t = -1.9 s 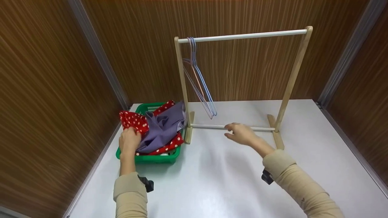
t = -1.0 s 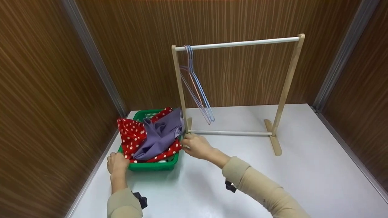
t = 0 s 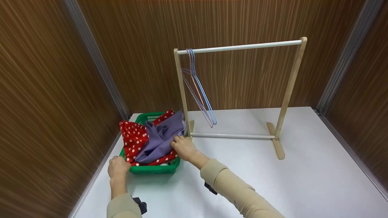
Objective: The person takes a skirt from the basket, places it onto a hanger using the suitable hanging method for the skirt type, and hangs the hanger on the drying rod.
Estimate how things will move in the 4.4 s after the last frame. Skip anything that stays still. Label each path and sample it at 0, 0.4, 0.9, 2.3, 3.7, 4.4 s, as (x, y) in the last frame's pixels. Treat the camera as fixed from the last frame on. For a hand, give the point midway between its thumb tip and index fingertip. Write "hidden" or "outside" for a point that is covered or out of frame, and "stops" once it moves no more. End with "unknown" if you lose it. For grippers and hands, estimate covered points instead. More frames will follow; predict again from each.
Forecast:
right hand: (178, 146) (179, 144) (174, 139) (179, 126) (183, 142) (180, 111)

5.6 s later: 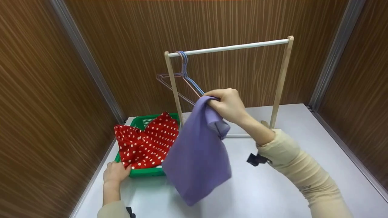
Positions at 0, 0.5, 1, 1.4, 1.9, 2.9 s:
purple skirt: hidden (236, 139) (249, 128) (245, 133) (242, 147) (241, 148)

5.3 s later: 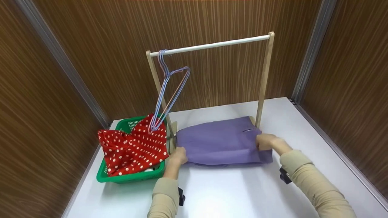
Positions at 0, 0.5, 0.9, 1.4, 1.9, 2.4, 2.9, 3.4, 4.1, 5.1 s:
purple skirt: hidden (221, 144) (222, 145) (224, 138) (223, 147) (224, 152) (223, 151) (221, 151) (218, 143) (222, 148)

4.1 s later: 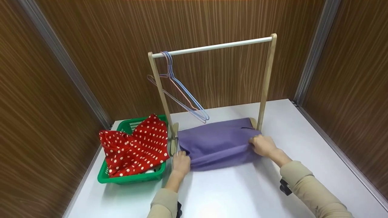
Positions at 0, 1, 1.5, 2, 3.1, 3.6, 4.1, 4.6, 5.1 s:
purple skirt: (219, 145) (224, 149) (224, 150) (225, 150) (233, 152) stops
left hand: (191, 162) (198, 172) (197, 172) (193, 168) (197, 132) (195, 115) (203, 105) (206, 103) unknown
right hand: (256, 145) (264, 165) (268, 170) (249, 168) (217, 167) (253, 114) (273, 80) (269, 81) unknown

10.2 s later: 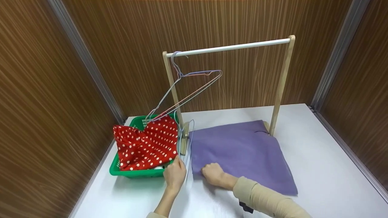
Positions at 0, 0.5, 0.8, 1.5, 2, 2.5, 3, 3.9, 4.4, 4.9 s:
purple skirt: (240, 156) (244, 152) (246, 150) (238, 133) (242, 145) (242, 154) stops
light blue hanger: (186, 142) (185, 142) (183, 142) (191, 143) (200, 137) (202, 137) (204, 137) (206, 147) (205, 151) (210, 154)
left hand: (184, 157) (184, 157) (185, 157) (193, 157) (204, 152) (206, 152) (208, 152) (208, 154) (198, 157) (199, 156)
right hand: (210, 172) (220, 152) (230, 141) (240, 112) (225, 128) (209, 160) (208, 165) (210, 129) (207, 130) (212, 133)

